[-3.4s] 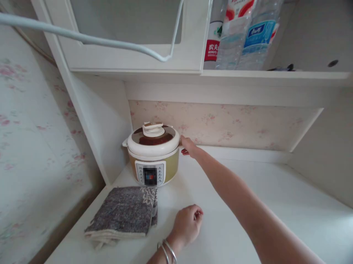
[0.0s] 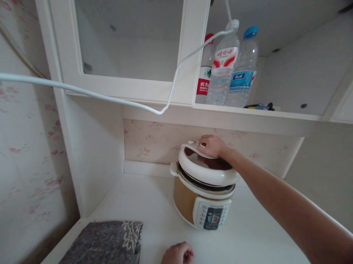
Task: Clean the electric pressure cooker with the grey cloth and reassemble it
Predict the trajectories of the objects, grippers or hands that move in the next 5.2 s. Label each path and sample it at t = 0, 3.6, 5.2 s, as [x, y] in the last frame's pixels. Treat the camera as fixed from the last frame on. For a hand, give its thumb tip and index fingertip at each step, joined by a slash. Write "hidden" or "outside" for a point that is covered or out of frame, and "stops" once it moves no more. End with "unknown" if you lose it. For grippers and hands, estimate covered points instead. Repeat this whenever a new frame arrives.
white and brown cooker lid: [207, 164] [280, 220] [280, 220]
gold inner pot with black lining: hidden [204, 171] [206, 163]
right hand: [199, 146]/[200, 148] [296, 229]/[296, 232] [231, 156]/[230, 160]

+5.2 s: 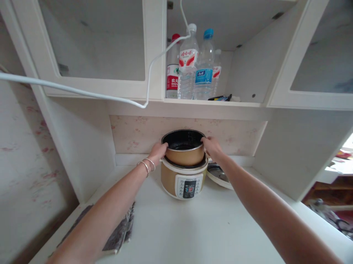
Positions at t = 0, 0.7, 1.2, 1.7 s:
gold inner pot with black lining: [184, 148] [126, 160] [112, 179] [123, 191]
grey cloth: [115, 231] [115, 231] [94, 238] [182, 256]
left hand: [168, 144]/[167, 147] [106, 175]/[103, 169] [95, 190]/[89, 188] [106, 203]/[101, 201]
right hand: [202, 140]/[202, 144] [153, 166]/[150, 172] [115, 249]/[111, 236] outside/[191, 242]

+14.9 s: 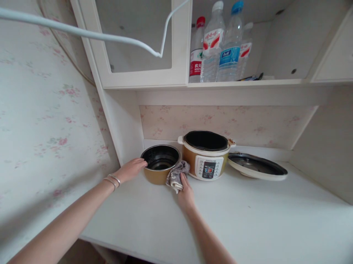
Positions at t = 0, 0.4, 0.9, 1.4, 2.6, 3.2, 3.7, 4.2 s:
gold inner pot with black lining: [161, 164] [162, 161] [160, 164] [160, 164] [162, 162] [160, 159] [156, 158] [152, 155]
grey cloth: [177, 175] [176, 176] [184, 174] [177, 176] [178, 175] [176, 171] [166, 170] [177, 169]
left hand: [145, 166]/[147, 170] [160, 168]/[164, 170] [179, 179]/[187, 173] [141, 165]/[146, 165] [150, 167]/[152, 168] [162, 160]/[167, 157] [156, 162]/[153, 167] unknown
right hand: [179, 187]/[180, 173] [179, 188]/[179, 173] [181, 187]/[181, 173] [180, 188]/[180, 174] [181, 187]/[181, 173] [179, 183]/[179, 169] [166, 182]/[167, 168] [175, 171]/[171, 166]

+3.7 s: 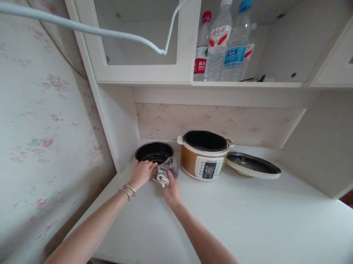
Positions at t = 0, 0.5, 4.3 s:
grey cloth: [166, 171] [178, 171] hidden
right hand: [166, 184]/[167, 170] [177, 173]/[172, 167] [212, 190]/[206, 191]

